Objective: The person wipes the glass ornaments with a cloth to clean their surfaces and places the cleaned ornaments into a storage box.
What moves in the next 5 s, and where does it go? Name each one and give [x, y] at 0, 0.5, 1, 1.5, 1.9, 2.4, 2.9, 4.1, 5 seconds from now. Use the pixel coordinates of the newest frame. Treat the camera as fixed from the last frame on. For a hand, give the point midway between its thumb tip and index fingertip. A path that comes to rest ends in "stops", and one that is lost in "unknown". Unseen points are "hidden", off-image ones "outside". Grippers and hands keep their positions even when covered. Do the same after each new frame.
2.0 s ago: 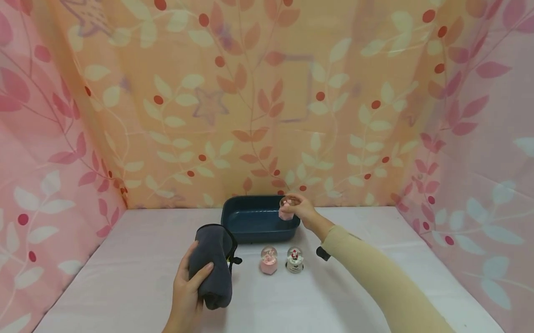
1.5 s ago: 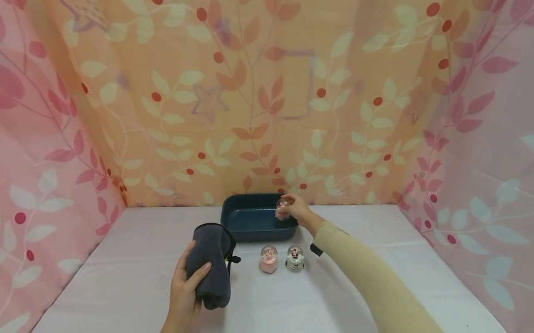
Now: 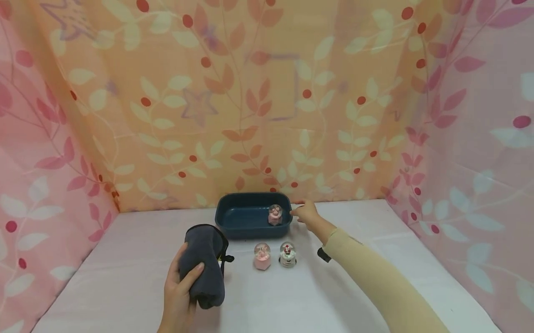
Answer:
dark gray cleaning cloth: [205, 265] [202, 258] [203, 258] [205, 257] [210, 256] [208, 255] [212, 253] [214, 251] [224, 244]
snow globe with white base: [287, 254] [287, 254] [287, 254] [287, 254] [287, 253] [287, 254] [289, 254] [293, 236] [283, 232]
left hand: [192, 252] [188, 247] [189, 247] [191, 246] [197, 245] [195, 245] [198, 243] [200, 240] [216, 239]
right hand: [291, 209] [301, 224] [302, 238] [292, 249] [285, 256] [285, 260] [285, 257] [289, 236] [289, 228]

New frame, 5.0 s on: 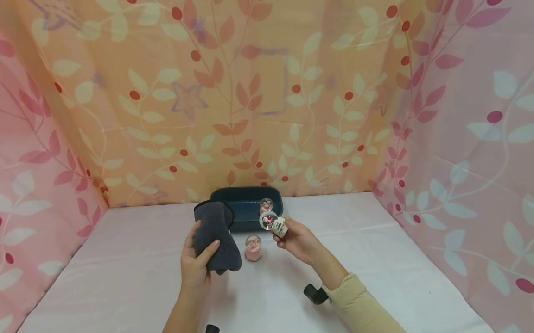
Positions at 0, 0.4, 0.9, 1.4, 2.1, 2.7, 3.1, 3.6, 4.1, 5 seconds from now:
dark gray cleaning cloth: [215, 236] [230, 236] [245, 235] [234, 238] [230, 238] [234, 240] [233, 239] [227, 241] [237, 239] [232, 237]
snow globe with white base: [273, 224] [264, 228] [263, 242] [256, 242] [256, 240] [253, 237] [253, 237] [254, 237] [259, 237] [252, 234]
left hand: [208, 231] [224, 230] [245, 230] [229, 227] [223, 226] [229, 230] [227, 232] [217, 233] [233, 232] [229, 234]
right hand: [279, 220] [267, 222] [254, 232] [251, 237] [258, 233] [250, 230] [248, 229] [256, 227] [255, 234] [248, 234]

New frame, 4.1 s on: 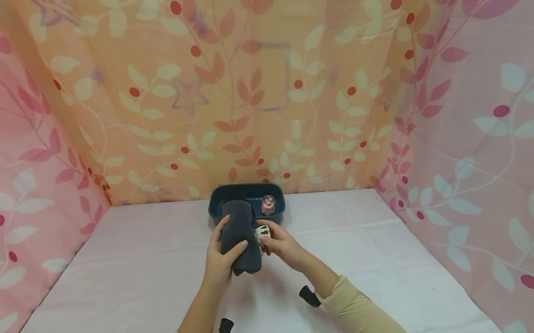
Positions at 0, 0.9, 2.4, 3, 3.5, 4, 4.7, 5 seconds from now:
dark gray cleaning cloth: [239, 237] [235, 235] [240, 240] [236, 240] [228, 242] [238, 243] stops
left hand: [235, 230] [231, 231] [235, 230] [229, 232] [221, 235] [228, 234] stops

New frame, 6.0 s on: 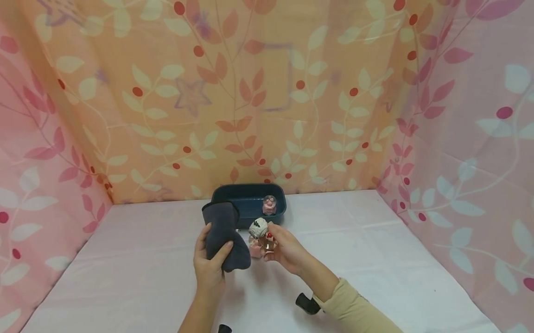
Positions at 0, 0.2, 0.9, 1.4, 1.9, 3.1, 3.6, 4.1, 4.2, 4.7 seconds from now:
dark gray cleaning cloth: [224, 237] [238, 236] [242, 238] [224, 236] [245, 242] [245, 239] [242, 237] [238, 236] stops
snow globe with white base: [263, 235] [262, 236] [264, 242] [268, 240] [268, 250] [266, 241] [265, 240] [266, 239] [268, 242] [264, 244]
left hand: [221, 233] [235, 232] [236, 232] [220, 230] [244, 233] [242, 231] [237, 229] stops
right hand: [261, 228] [261, 228] [258, 234] [263, 232] [254, 239] [256, 242] [257, 239] [261, 241] [260, 242] [257, 244]

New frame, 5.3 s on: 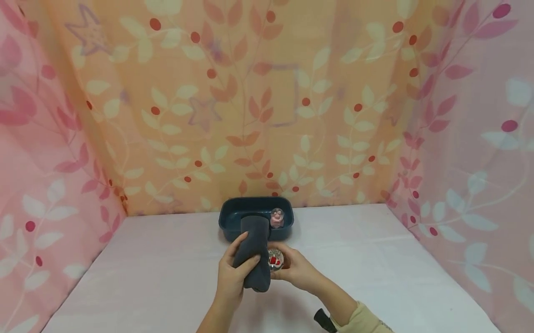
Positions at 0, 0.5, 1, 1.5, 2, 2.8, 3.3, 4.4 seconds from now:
left hand: [254, 243] [241, 240] [237, 241] [247, 241] [243, 243] [243, 243] [245, 244] [247, 245]
right hand: [263, 262] [260, 250] [268, 246] [264, 253] [261, 252] [264, 253] [261, 247] [262, 260]

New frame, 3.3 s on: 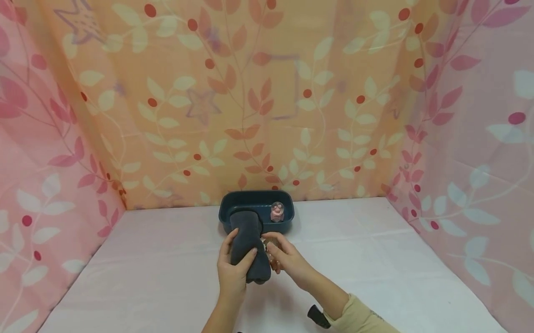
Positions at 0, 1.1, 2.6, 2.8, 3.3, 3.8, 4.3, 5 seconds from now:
dark gray cleaning cloth: [249, 245] [251, 247] [254, 249] [255, 250] [249, 249] [256, 249] [245, 253] [220, 258]
snow globe with white base: [270, 252] [272, 252] [275, 251] [277, 250] [278, 245] [277, 247] [273, 248] [281, 232]
left hand: [246, 240] [248, 240] [250, 242] [251, 243] [244, 241] [253, 243] [240, 246] [212, 246]
right hand: [262, 242] [262, 255] [273, 244] [274, 245] [279, 239] [275, 239] [275, 233] [278, 225]

